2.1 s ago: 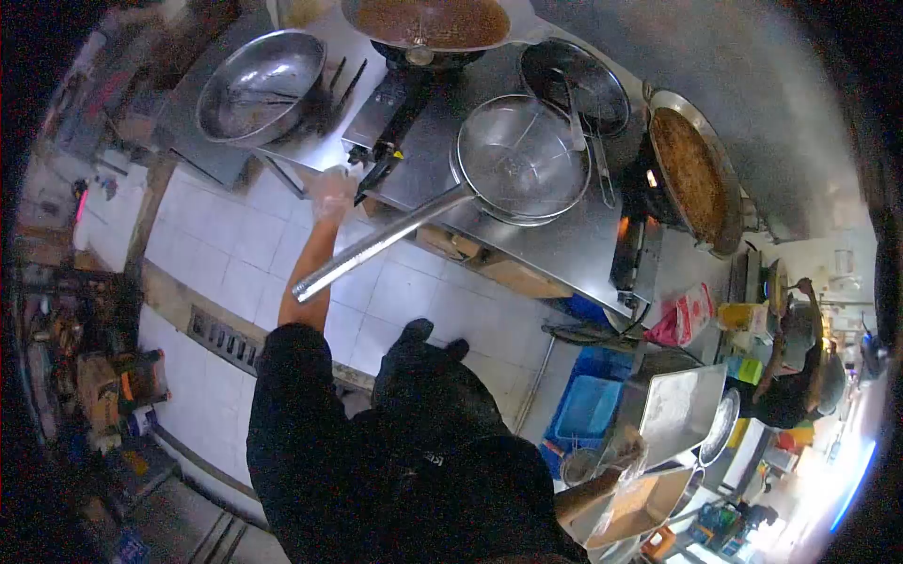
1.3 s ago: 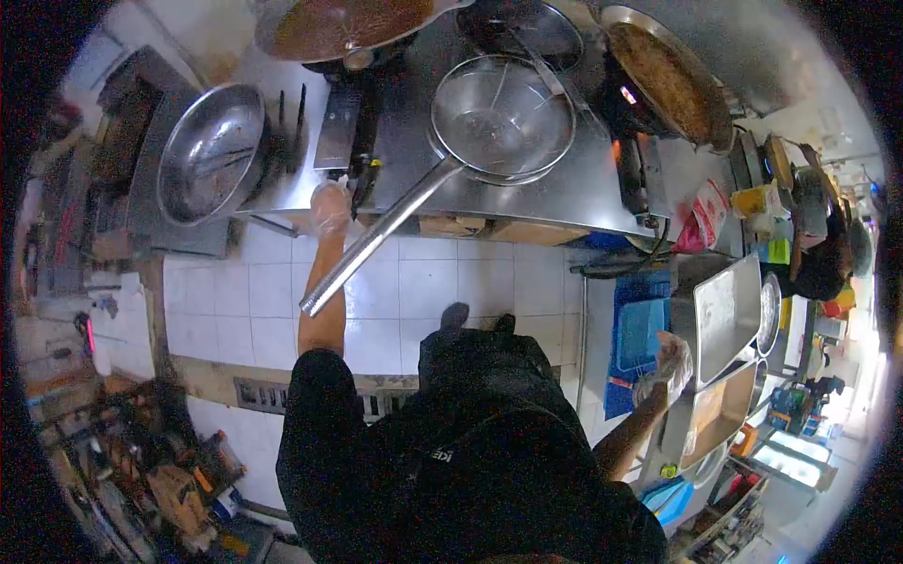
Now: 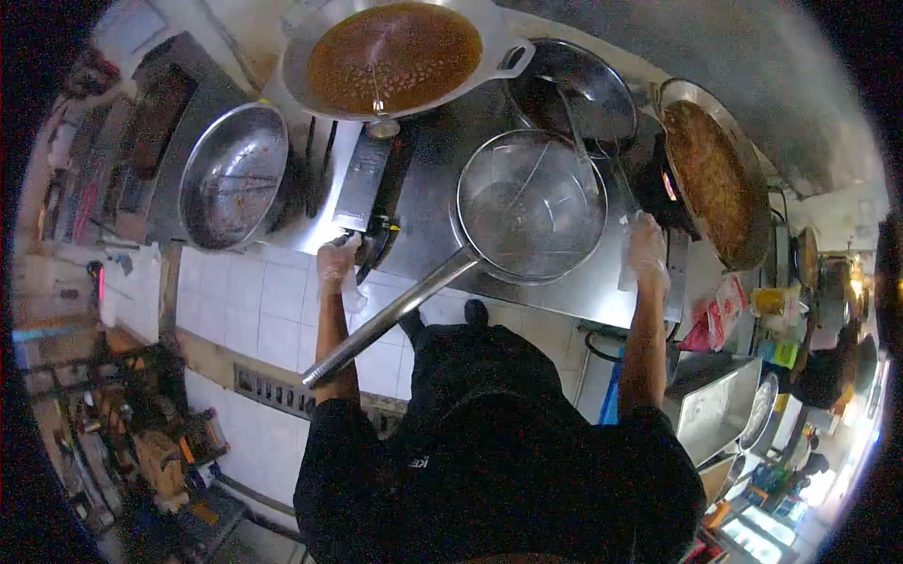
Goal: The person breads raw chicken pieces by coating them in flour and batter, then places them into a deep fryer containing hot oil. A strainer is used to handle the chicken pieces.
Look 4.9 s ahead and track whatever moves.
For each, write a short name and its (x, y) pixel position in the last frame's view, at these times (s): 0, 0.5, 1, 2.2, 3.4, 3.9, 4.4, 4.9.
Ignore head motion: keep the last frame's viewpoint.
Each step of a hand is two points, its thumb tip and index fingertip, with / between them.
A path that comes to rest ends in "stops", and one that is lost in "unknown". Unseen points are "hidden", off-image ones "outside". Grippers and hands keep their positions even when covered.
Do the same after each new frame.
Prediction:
small round mesh skimmer with flat handle: (598, 110) (592, 132) (461, 44) (321, 53) (269, 84) (341, 47) outside (533, 95)
left hand: (358, 236)/(354, 242) (344, 252)/(337, 245) (345, 243)/(335, 242) (299, 370)/(309, 387) (300, 374)/(306, 377) (319, 386)/(320, 388) (314, 378)/(318, 378) (324, 384)/(321, 371)
right hand: (633, 227)/(638, 216) (637, 244)/(646, 235) (520, 230)/(516, 202) (393, 141)/(407, 152) (380, 192)/(380, 203) (387, 211)/(384, 214) (590, 174)/(576, 172) (637, 193)/(640, 186)

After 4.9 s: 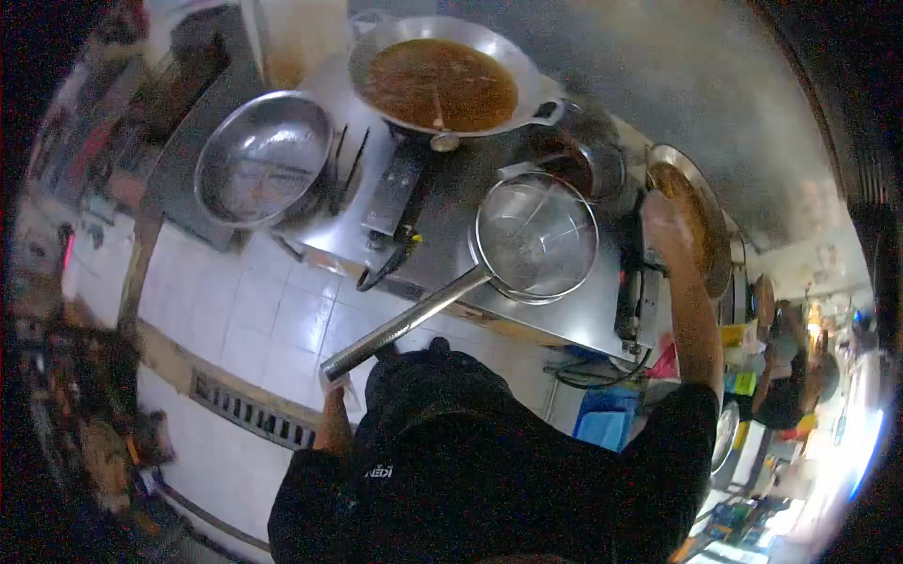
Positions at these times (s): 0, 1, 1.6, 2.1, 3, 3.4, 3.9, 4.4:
small round mesh skimmer with flat handle: (586, 134) (456, 83) (410, 80) (429, 70) (509, 56) (616, 68) (611, 71) (512, 38)
left hand: (341, 371)/(338, 359) (334, 373)/(330, 365) (322, 362)/(328, 375) (322, 375)/(324, 374) (329, 371)/(328, 363) (337, 382)/(337, 373) (336, 369)/(341, 376) (333, 372)/(324, 365)
right hand: (651, 215)/(653, 210) (539, 162)/(544, 179) (483, 172)/(478, 188) (467, 174)/(461, 183) (494, 173)/(481, 175) (622, 183)/(624, 175) (647, 189)/(644, 186) (587, 125)/(593, 124)

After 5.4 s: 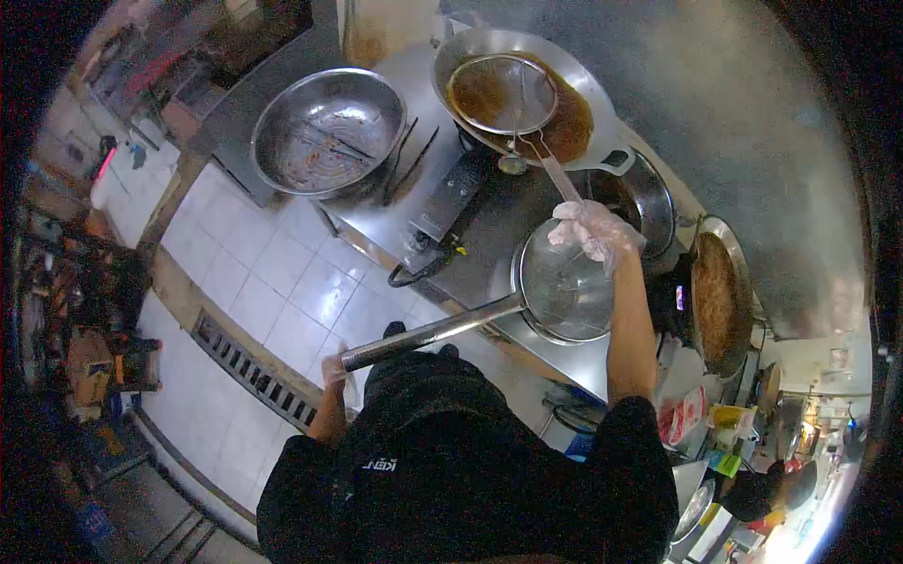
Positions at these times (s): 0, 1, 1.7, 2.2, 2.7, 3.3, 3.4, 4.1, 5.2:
small round mesh skimmer with flat handle: (505, 96) (571, 106) (625, 194) (649, 68) (557, 80) (511, 96) (508, 98) (562, 108) (656, 82)
right hand: (565, 210)/(563, 225) (560, 228)/(544, 226) (671, 291)/(673, 284) (697, 219)/(697, 220) (639, 174)/(637, 182) (601, 204)/(593, 214) (598, 212)/(590, 220) (601, 248)/(591, 257) (690, 227)/(691, 223)

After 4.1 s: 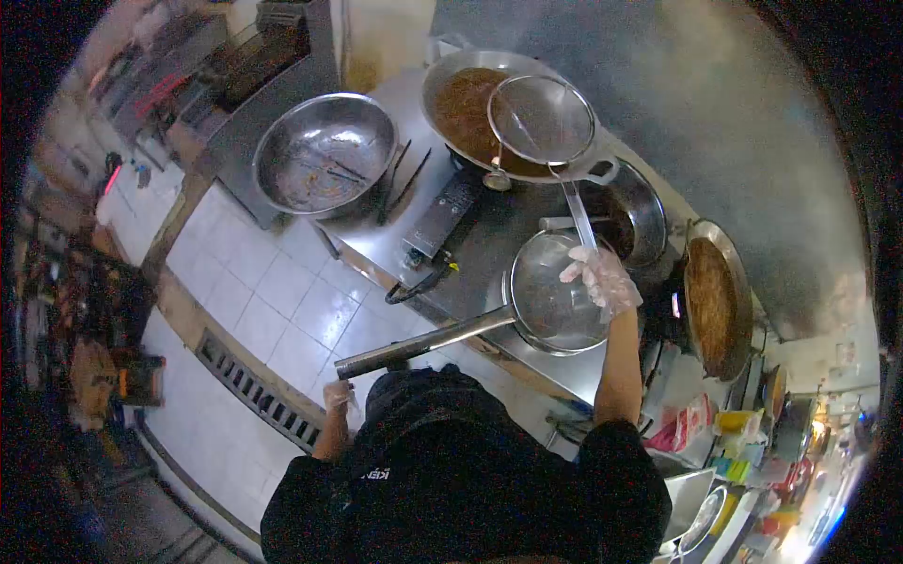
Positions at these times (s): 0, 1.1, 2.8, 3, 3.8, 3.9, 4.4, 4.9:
small round mesh skimmer with flat handle: (542, 121) (636, 90) (525, 113) (641, 114) (652, 91) (618, 77) (534, 128) (481, 119)
left hand: (344, 381)/(348, 382) (344, 366)/(345, 375) (347, 381)/(342, 370) (344, 375)/(345, 371) (344, 359)/(346, 373) (341, 355)/(345, 372) (340, 366)/(338, 363) (337, 351)/(338, 355)
right hand: (587, 254)/(578, 265) (679, 230)/(681, 227) (575, 245)/(561, 247) (644, 251)/(635, 253) (689, 236)/(691, 237) (673, 211)/(676, 216) (611, 211)/(609, 221) (554, 226)/(541, 232)

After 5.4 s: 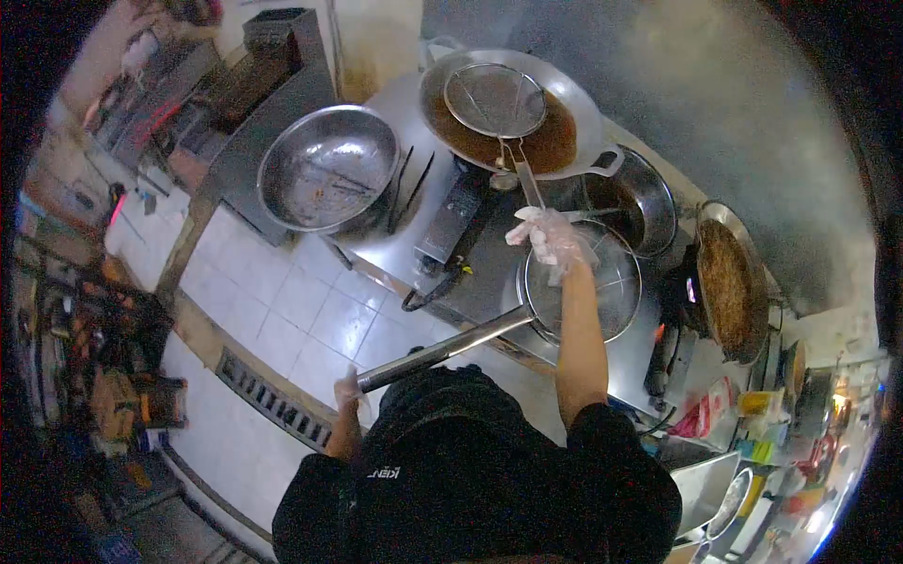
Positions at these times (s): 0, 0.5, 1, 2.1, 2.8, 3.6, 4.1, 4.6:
small round mesh skimmer with flat handle: (495, 102) (695, 143) (661, 214) hidden hidden hidden hidden hidden
left hand: (358, 380)/(356, 374) (365, 375)/(370, 383) (390, 384)/(391, 368) (690, 469)/(687, 470) (694, 475)/(694, 463) (695, 479)/(696, 465) (698, 480)/(701, 468) (690, 475)/(692, 463)
right hand: (533, 214)/(521, 219) (655, 262)/(650, 263) (652, 291)/(653, 289) (715, 555)/(711, 543) (731, 529)/(725, 526) (718, 520)/(716, 522) (718, 532)/(714, 533) (716, 534)/(713, 535)

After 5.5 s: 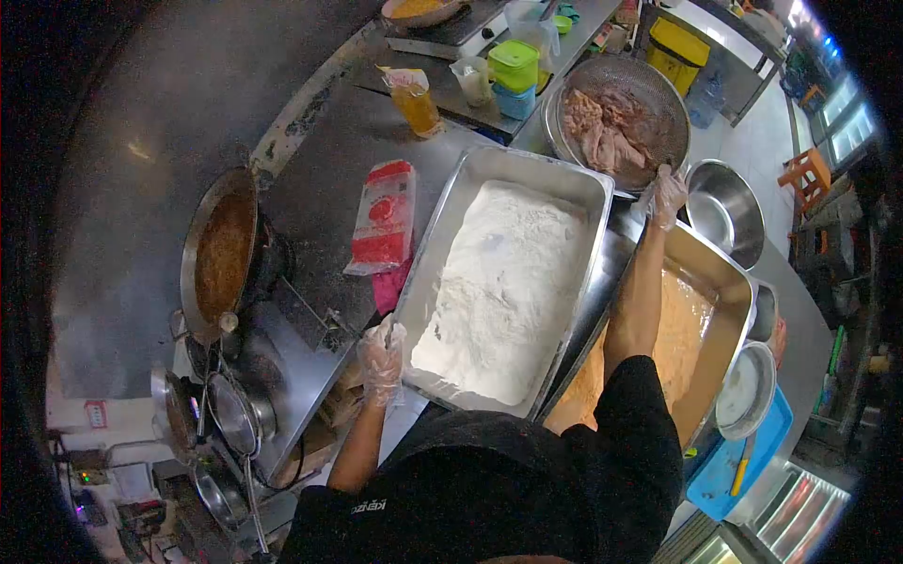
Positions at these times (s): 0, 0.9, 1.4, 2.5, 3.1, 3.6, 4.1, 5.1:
round perforated steel colander: (622, 124) (616, 127) (618, 123) (620, 129) (629, 102) (622, 59) (581, 116) (442, 271)
pile of raw chicken pieces: (610, 133) (606, 139) (611, 132) (611, 138) (618, 122) (630, 82) (596, 140) (463, 342)
right hand: (662, 169)/(664, 173) (610, 153)/(612, 158) (656, 175)/(657, 172) (665, 169)/(662, 178) (678, 148)/(677, 154) (682, 87)/(687, 84) (668, 129)/(670, 115) (548, 252)/(543, 220)

